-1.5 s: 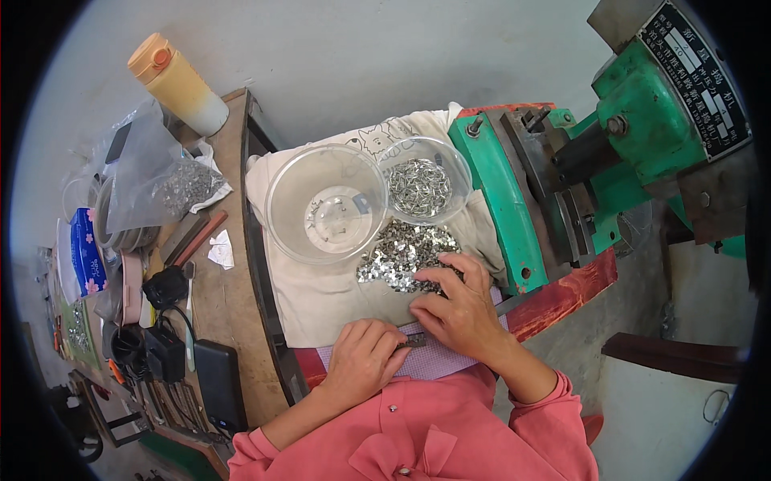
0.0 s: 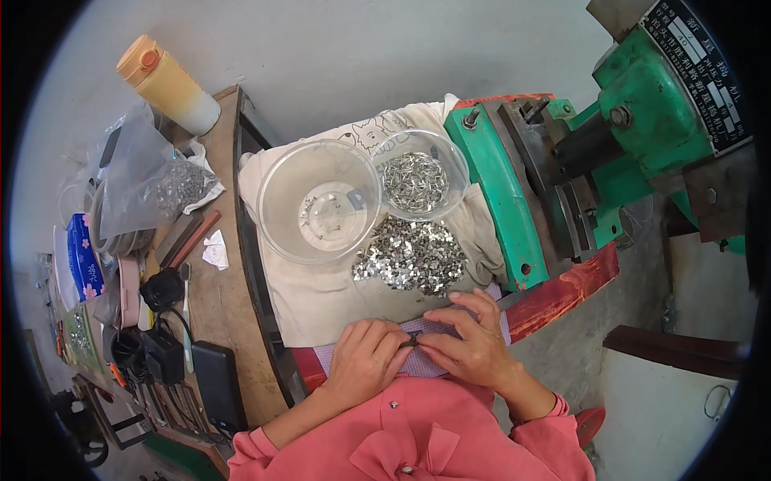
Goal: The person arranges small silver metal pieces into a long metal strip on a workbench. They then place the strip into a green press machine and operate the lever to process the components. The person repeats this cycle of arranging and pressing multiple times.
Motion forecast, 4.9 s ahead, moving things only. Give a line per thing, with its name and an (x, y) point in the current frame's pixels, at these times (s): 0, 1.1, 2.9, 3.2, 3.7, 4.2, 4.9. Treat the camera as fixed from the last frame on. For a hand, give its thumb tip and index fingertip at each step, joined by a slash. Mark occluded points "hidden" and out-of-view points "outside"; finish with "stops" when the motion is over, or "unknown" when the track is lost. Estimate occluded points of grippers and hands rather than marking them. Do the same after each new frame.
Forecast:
dark slotted metal strip: (410, 339) (386, 344) (394, 342) stops
left hand: (407, 351)/(403, 340) (354, 364)/(349, 343) (357, 361)/(354, 344) (359, 356)/(357, 342) (362, 348)/(357, 330) (362, 351)/(356, 334) (361, 353)/(357, 336)
right hand: (427, 346)/(429, 342) (428, 346)/(430, 341) (438, 344)/(435, 331) (435, 343)/(432, 330) (437, 333)/(436, 322) stops

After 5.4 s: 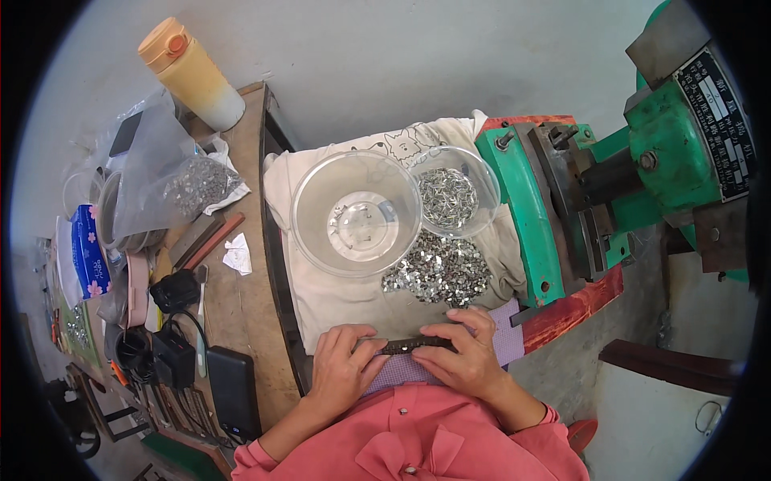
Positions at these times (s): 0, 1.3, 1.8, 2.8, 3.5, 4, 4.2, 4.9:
dark slotted metal strip: (412, 345) (417, 342) (417, 342) (423, 340) (432, 341) (418, 342) stops
left hand: (383, 360)/(381, 344) outside unknown
right hand: (419, 358)/(423, 355) (420, 304)/(424, 299) (420, 304)/(418, 293) (473, 209)/(476, 202) (459, 342)/(458, 336) (439, 353)/(433, 348) (439, 353)/(430, 348) (449, 347)/(451, 330)

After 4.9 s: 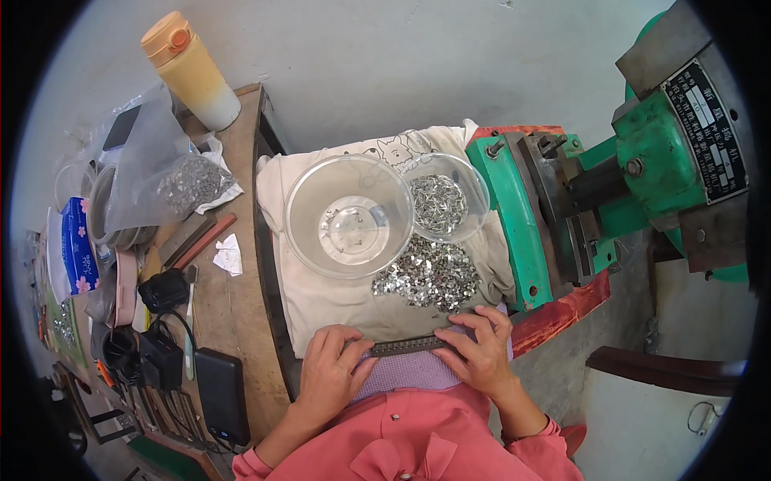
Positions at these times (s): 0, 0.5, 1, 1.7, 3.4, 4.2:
right hand: (437, 352)/(440, 335) (436, 347)/(438, 335) (436, 349)/(445, 334) (434, 348)/(443, 331) (467, 294)/(474, 277) (415, 208)/(414, 197)

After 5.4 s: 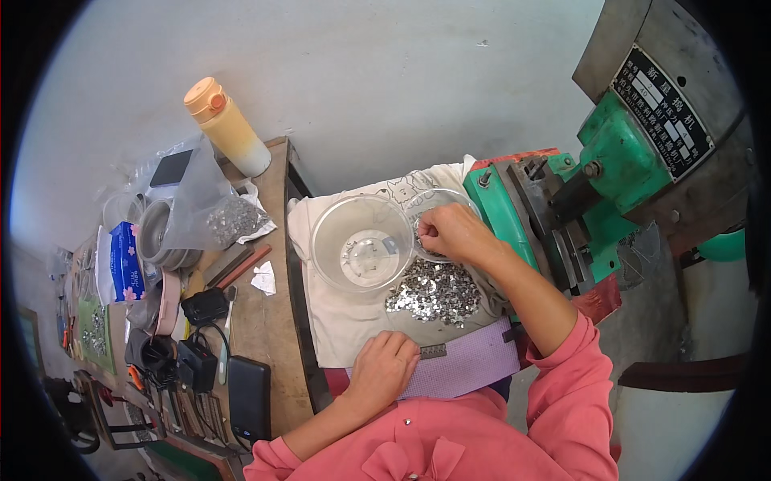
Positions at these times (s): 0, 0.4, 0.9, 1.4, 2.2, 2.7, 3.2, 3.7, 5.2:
dark slotted metal strip: (423, 352) (414, 353) (414, 353) (414, 353) (414, 353) (414, 353) (414, 353) (414, 353) (406, 356)
pinch of small silver metal pieces: (422, 234) (438, 223) (448, 220) (461, 211) (449, 211) (449, 203) (450, 194) (445, 202) hidden
left hand: (416, 359)/(413, 353) (413, 312)/(408, 303) (448, 232)/(438, 213) (455, 216)/(451, 210) (445, 216)/(436, 215) (442, 209)/(433, 208) (448, 200)/(443, 200) (437, 207)/(435, 205) (403, 369)/(394, 348)
right hand: (428, 237)/(428, 234) (438, 226)/(440, 225) (453, 216)/(451, 216) (465, 203)/(461, 205) (455, 209)/(444, 213) (454, 201)/(441, 199) (454, 192)/(448, 198) (447, 195)/(447, 201) (413, 340)/(419, 338)

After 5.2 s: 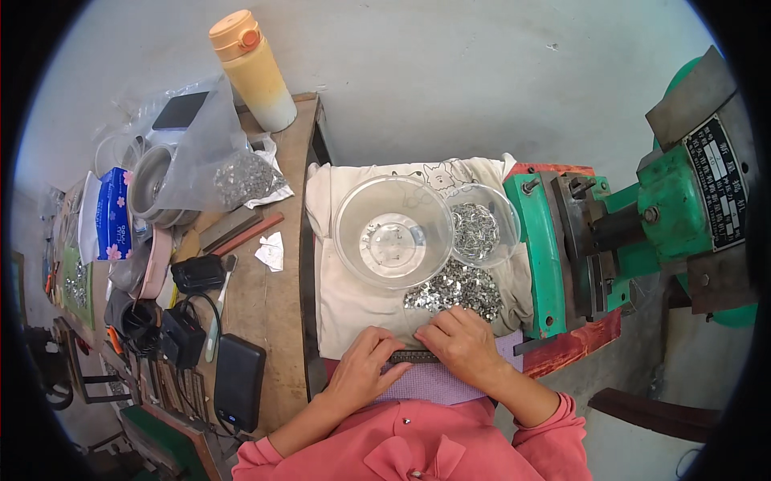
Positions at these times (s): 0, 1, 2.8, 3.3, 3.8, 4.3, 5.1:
left hand: (406, 367)/(401, 344) (389, 369)/(385, 353) (391, 367)/(380, 357) (392, 367)/(381, 356) (392, 368)/(381, 357) (391, 367)/(379, 356) (386, 368)/(375, 355)
right hand: (422, 338)/(429, 338) (434, 338)/(437, 333) (399, 357)/(403, 349) (411, 359)/(417, 347) (414, 358)/(421, 347) (416, 359)/(421, 348) (428, 359)/(436, 349)

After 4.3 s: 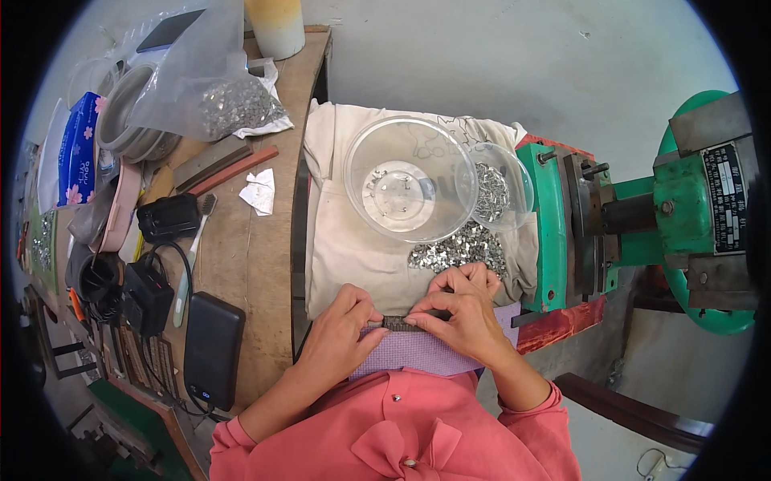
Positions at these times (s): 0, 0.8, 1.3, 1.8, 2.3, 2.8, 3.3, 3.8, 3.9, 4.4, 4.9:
right hand: (412, 325)/(418, 313) (425, 325)/(433, 316) (431, 325)/(438, 316) (441, 323)/(444, 316) (389, 325)/(392, 313) (449, 314)/(452, 308) (447, 323)/(449, 315) (433, 300)/(437, 291) (436, 298)/(441, 291) (454, 321)/(458, 316) (447, 324)/(452, 317)

